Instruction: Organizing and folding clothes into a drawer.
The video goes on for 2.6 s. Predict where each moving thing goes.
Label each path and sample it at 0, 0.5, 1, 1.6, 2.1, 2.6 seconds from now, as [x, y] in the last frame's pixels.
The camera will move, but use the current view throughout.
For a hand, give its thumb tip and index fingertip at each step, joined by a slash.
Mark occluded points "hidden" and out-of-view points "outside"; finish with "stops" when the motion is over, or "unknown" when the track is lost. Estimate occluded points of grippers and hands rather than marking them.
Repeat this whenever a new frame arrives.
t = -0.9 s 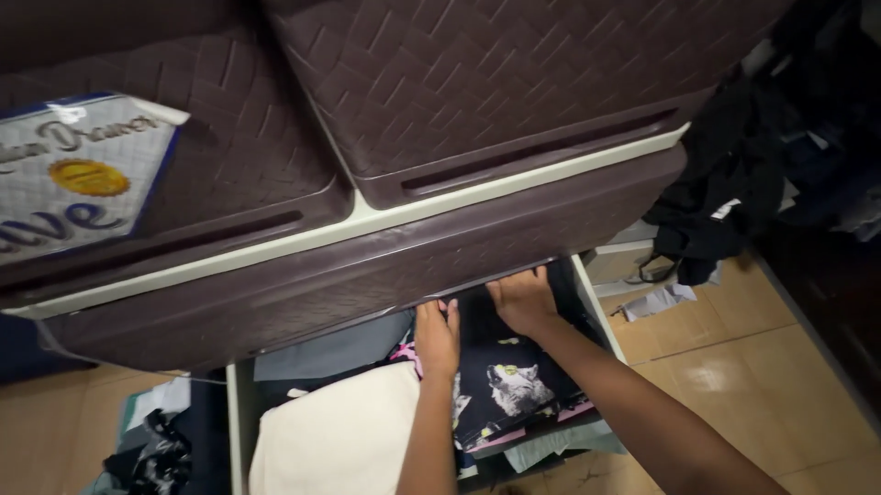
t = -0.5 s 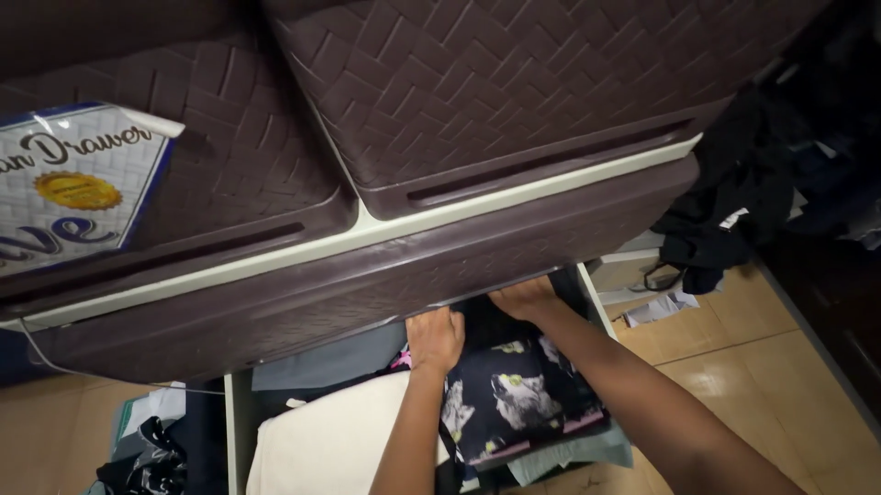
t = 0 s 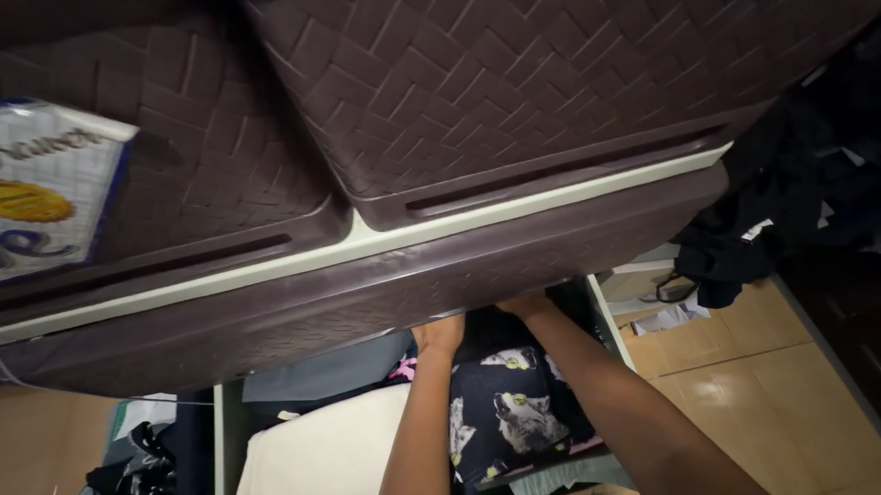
folded black garment: [493, 327] [491, 321] [490, 323] [475, 315] [492, 313] [533, 292]
left hand: [458, 291]/[446, 277] [453, 290]/[439, 276] [438, 280]/[425, 266] [442, 286]/[431, 272] [512, 326]/[481, 287] [513, 287]/[481, 261]
right hand: [486, 272]/[486, 248] [514, 271]/[522, 249] [507, 259]/[511, 234] [492, 291]/[509, 257] [498, 299]/[506, 271] [482, 382]/[501, 313]

